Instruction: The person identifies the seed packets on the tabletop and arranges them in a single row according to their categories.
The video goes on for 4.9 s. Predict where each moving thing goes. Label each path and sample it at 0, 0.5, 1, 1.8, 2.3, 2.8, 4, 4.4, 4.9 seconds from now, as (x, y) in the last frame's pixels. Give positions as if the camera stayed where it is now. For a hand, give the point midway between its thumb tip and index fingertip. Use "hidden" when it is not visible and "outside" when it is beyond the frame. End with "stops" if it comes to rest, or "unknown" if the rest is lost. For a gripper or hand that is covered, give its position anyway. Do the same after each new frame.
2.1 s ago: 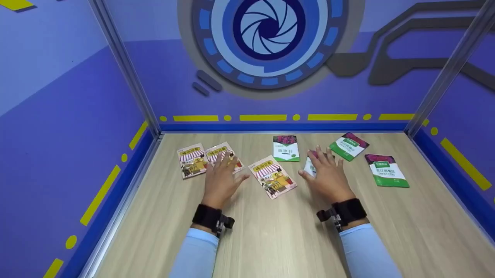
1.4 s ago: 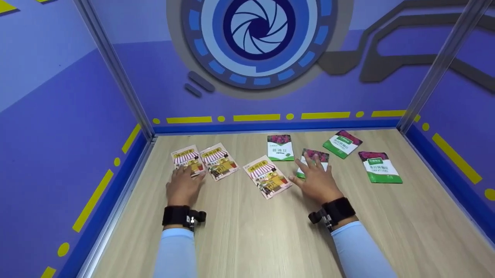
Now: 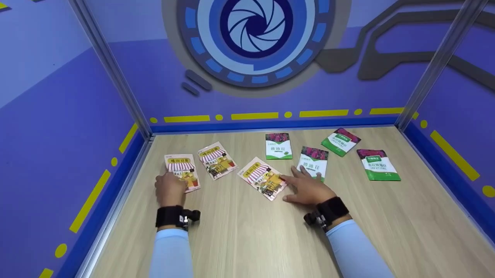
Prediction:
pink seed packet with striped awning: (183, 173) (192, 156) (229, 144) (268, 149) (269, 150) (270, 151) (243, 147) (202, 150) (183, 168)
left hand: (183, 185) (186, 164) (224, 158) (259, 166) (262, 165) (260, 165) (232, 157) (192, 160) (173, 176)
right hand: (284, 189) (289, 172) (293, 160) (286, 164) (288, 166) (289, 167) (283, 170) (284, 182) (282, 190)

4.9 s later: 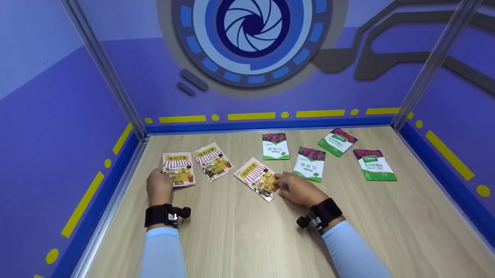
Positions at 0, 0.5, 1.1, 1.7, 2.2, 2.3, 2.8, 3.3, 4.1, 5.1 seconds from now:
pink seed packet with striped awning: (213, 161) (213, 161) (213, 161) (213, 161) (213, 160) (212, 159) (203, 162) (198, 162) stops
pink seed packet with striped awning: (258, 179) (258, 179) (258, 179) (258, 179) (258, 179) (258, 179) (258, 179) (258, 179) (250, 172) (235, 163)
left hand: (169, 178) (183, 176) (178, 179) (225, 174) (226, 177) (223, 178) (210, 181) (205, 179) stops
right hand: (279, 191) (278, 191) (279, 191) (279, 191) (278, 190) (279, 190) (278, 190) (278, 190) (265, 190) (241, 183)

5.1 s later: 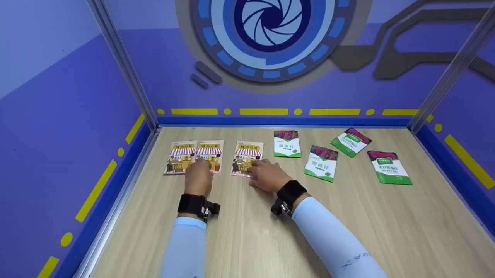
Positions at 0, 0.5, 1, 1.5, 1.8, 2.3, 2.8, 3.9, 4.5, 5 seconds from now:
pink seed packet with striped awning: (247, 158) (238, 157) stops
white-green flower seed packet: (287, 144) (287, 144) (287, 144) (287, 144) (287, 143) (286, 145) (282, 151) (264, 157) stops
left hand: (215, 175) (216, 173) (222, 168) (251, 167) (265, 166) (266, 170) (257, 171) (253, 174) (253, 178) (265, 176)
right hand: (251, 179) (243, 177) (245, 174) (278, 164) (284, 164) (284, 169) (282, 172) (265, 179) (265, 181) (288, 168)

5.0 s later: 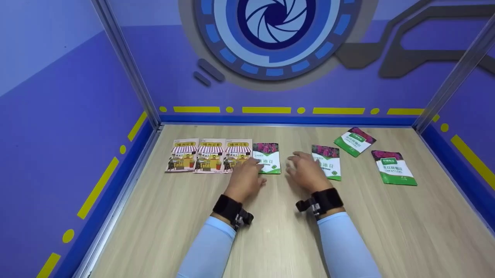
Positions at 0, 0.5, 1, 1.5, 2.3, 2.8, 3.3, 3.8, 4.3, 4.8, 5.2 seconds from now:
white-green flower seed packet: (326, 162) (325, 161) (325, 161) (313, 159) (298, 158) (294, 158) stops
left hand: (267, 175) (276, 178) (278, 179) (277, 180) (277, 180) (277, 181) (277, 180) (277, 180) (280, 180) (300, 184) (302, 189)
right hand: (290, 167) (322, 163) (325, 170) (314, 168) (298, 169) (295, 170) (293, 170) (296, 168) (330, 161) (344, 164) (343, 165)

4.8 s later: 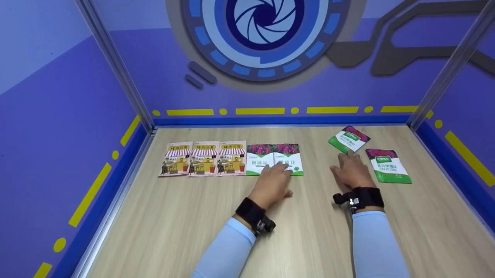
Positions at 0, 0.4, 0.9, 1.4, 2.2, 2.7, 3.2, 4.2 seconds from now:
green-label magenta seed packet: (349, 141) (346, 144) (334, 153) (322, 157) (314, 158) stops
green-label magenta seed packet: (388, 166) (388, 166) (388, 166) (388, 166) (388, 166) (388, 166) (388, 166) (347, 157)
left hand: (294, 185) (296, 190) (295, 190) (295, 191) (295, 191) (299, 190) (306, 197) (305, 196)
right hand: (338, 163) (338, 165) (333, 168) (321, 168) (313, 169) (344, 162) (381, 174) (348, 169)

